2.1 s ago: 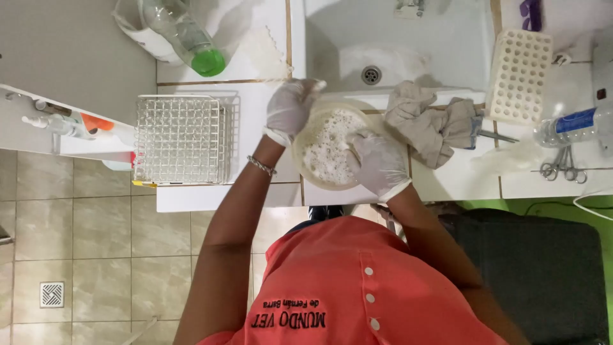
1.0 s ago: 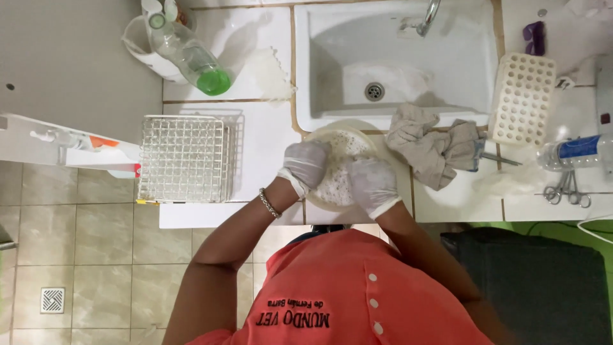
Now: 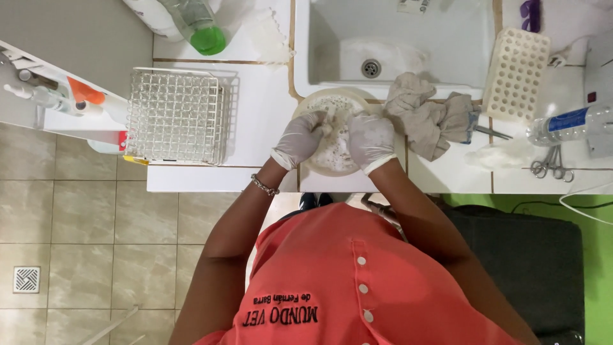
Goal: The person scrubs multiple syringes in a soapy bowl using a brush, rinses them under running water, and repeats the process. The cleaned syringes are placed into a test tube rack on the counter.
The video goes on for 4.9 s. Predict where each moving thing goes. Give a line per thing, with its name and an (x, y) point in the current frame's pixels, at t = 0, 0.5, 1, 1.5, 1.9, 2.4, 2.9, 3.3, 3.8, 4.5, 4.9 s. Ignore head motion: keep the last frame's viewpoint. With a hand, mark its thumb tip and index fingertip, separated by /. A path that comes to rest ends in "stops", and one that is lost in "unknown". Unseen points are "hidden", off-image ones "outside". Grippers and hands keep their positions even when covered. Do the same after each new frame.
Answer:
thin black-tipped tube brush: hidden hidden hidden hidden hidden hidden hidden hidden (320, 123) (354, 82) (328, 71)
small white scrubbing sponge: (357, 113) (360, 118) (362, 111) (357, 110) (354, 110) (349, 109) (353, 126) hidden hidden hidden hidden
small clear plastic tube: (326, 125) (321, 116) (320, 115) (318, 113) (317, 112) (323, 118) (317, 105) (311, 92) (311, 95) (336, 117) (319, 87)
left hand: (327, 129)/(330, 117) (326, 123)/(328, 114) (329, 123)/(330, 118) (325, 122)/(325, 116) (324, 119)/(328, 113) (324, 125)/(325, 119) (326, 127)/(327, 119) (317, 101)/(324, 97) (315, 103)/(322, 100) (327, 128)/(344, 120) (328, 103)/(334, 94)
right hand: (358, 126)/(359, 132) (352, 120)/(356, 118) (356, 110)/(356, 106) (337, 137)/(340, 136) (337, 132)/(345, 129) (352, 117)/(355, 109) (349, 133)/(354, 125) (320, 129)/(326, 119) (328, 131)/(334, 127) (348, 91)/(346, 88) (329, 124)/(336, 107)

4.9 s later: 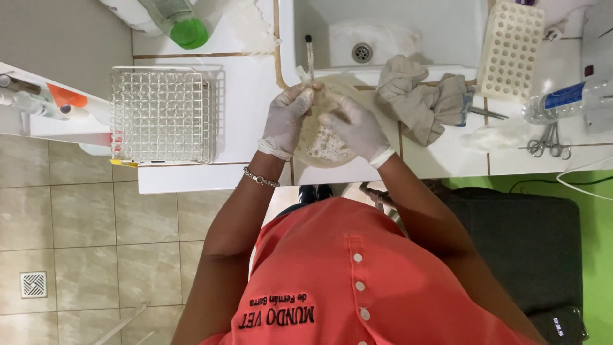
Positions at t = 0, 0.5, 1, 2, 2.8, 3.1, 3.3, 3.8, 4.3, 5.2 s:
thin black-tipped tube brush: (310, 59) (332, 89) (358, 79) (335, 99) (332, 101) (336, 97) (339, 95) (341, 89) (348, 86) (347, 76)
small clear plastic tube: (303, 77) (323, 110) (322, 112) (323, 113) (325, 112) (324, 112) (324, 112) (325, 113) (324, 109) (317, 113)
left hand: (313, 93)/(318, 83) (330, 107)/(333, 108) (319, 118)/(328, 104) (319, 118)/(327, 108) (322, 118)/(329, 107) (316, 122)/(326, 114) (318, 120)/(325, 109) (316, 122)/(323, 109) (313, 120)/(320, 104) (318, 117)/(319, 110)
right hand: (315, 115)/(322, 96) (340, 130)/(323, 122) (404, 48)/(400, 42) (352, 72)/(340, 66) (343, 82)/(333, 79) (349, 70)/(342, 65) (357, 64)/(345, 62) (370, 59)/(361, 51) (382, 58)/(371, 50) (383, 43)/(373, 41)

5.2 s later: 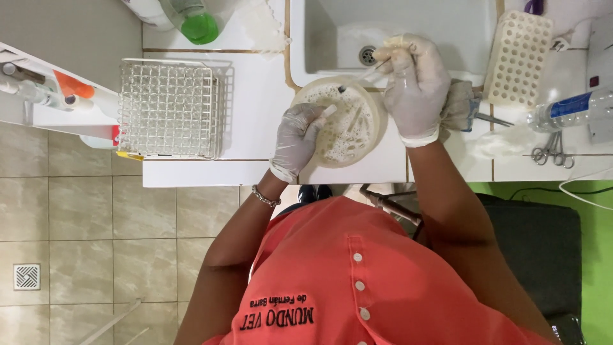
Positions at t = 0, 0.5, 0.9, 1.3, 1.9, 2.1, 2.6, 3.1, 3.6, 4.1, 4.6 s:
small white scrubbing sponge: hidden hidden (333, 123) (333, 109) (346, 95) (355, 85) (342, 112) (348, 102) (334, 114) (338, 109) (342, 103)
small clear plastic tube: (327, 113) (314, 107) (314, 107) (324, 114) (339, 112) (344, 108) (337, 130) (337, 113) (326, 119) (325, 116) (323, 112)
left hand: (328, 117)/(329, 110) (313, 111)/(312, 101) (317, 109)/(317, 100) (339, 120)/(341, 104) (338, 118)/(344, 110) (341, 121)/(344, 114) (343, 129)/(338, 126) (327, 120)/(332, 110) (324, 128)/(323, 117) (314, 127)/(312, 105) (313, 127)/(312, 102)
right hand: (400, 45)/(389, 43) (340, 111)/(354, 88) (333, 124)/(339, 114) (333, 110)/(330, 102) (337, 95)/(338, 96) (349, 80)/(346, 83) (338, 104)/(343, 123) (347, 100)/(354, 123) (338, 124)/(340, 118) (337, 112)/(345, 114) (338, 118)/(341, 112)

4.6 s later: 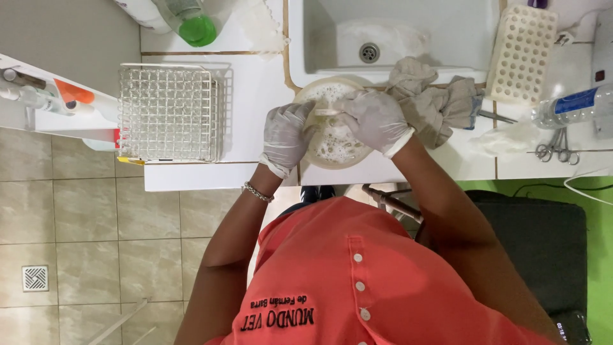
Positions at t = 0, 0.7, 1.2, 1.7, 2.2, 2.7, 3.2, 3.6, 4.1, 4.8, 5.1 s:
small white scrubbing sponge: (343, 103) (354, 107) (355, 118) (358, 118) hidden hidden hidden hidden hidden (339, 108) (344, 102)
left hand: (315, 128)/(313, 102) (339, 120)/(336, 110) (252, 30)/(251, 21) (250, 22)/(246, 15) (318, 115)/(316, 108) (322, 121)/(321, 119) (323, 122)/(323, 121) (325, 135)/(319, 129) (317, 136)/(313, 137) (316, 120)/(320, 107) (318, 122)/(325, 112)
right hand: (339, 119)/(342, 113) (340, 114)/(340, 104) (344, 116)/(341, 108) (344, 116)/(344, 109) (349, 120)/(348, 115) (354, 116)/(354, 121) (346, 115)/(352, 111) (349, 104)/(354, 98) (350, 125)/(356, 122) (351, 118)/(359, 114) (353, 108)/(360, 109)

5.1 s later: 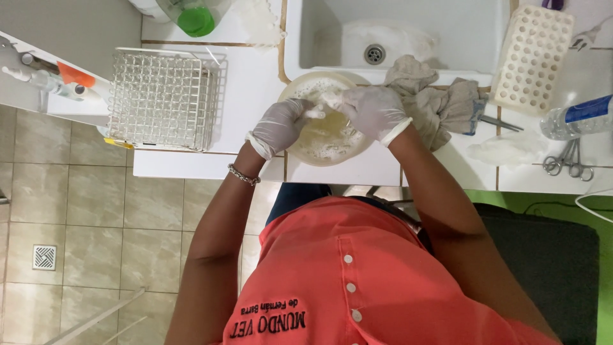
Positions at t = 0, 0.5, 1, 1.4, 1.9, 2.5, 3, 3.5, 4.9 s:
thin black-tipped tube brush: hidden hidden hidden hidden hidden (338, 92) (357, 86) (356, 88) (343, 94)
small white scrubbing sponge: (334, 100) (336, 100) (351, 125) (357, 114) hidden hidden hidden hidden hidden
small clear plastic tube: (315, 114) hidden hidden hidden hidden (315, 103) (322, 98) (321, 100) (315, 113)
left hand: (306, 118)/(315, 108) (317, 126)/(311, 112) (312, 116)/(315, 100) (315, 117)/(315, 101) (315, 117)/(316, 102) (313, 112)/(318, 100) (309, 104)/(319, 96) (312, 107)/(321, 98) (315, 114)/(326, 107)
right hand: (342, 106)/(351, 108) (345, 102)/(351, 102) (343, 133)/(348, 124) (356, 117)/(359, 116) (346, 113)/(354, 113) (361, 89)/(362, 82) (400, 62)/(387, 68) (391, 65)/(385, 73) (381, 64)/(367, 69)

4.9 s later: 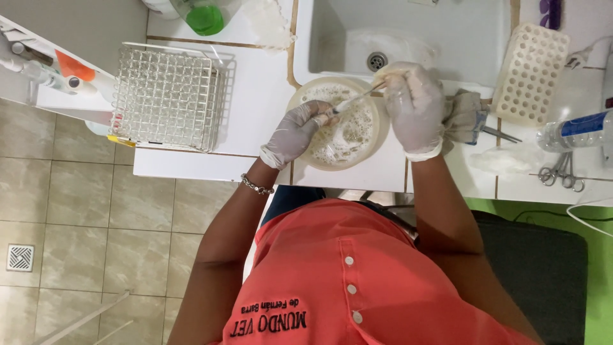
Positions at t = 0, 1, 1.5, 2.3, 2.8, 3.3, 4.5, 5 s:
small white scrubbing sponge: hidden hidden hidden hidden (344, 93) (350, 90) (351, 134) (356, 124)
small clear plastic tube: (326, 116) (327, 117) (319, 113) (323, 105) (325, 100) (335, 107) hidden outside
left hand: (325, 116)/(336, 110) (325, 120)/(334, 113) (324, 124)/(322, 114) (324, 108)/(324, 101) (321, 99)/(321, 94) (345, 106)/(347, 102) (258, 28)/(264, 17) (284, 16)/(286, 4)
right hand: (398, 70)/(383, 74) (394, 64)/(385, 73) (342, 115)/(371, 63) (325, 117)/(320, 103) (344, 97)/(338, 92) (343, 89)/(349, 94) (349, 130)/(348, 123) (355, 114)/(353, 105)

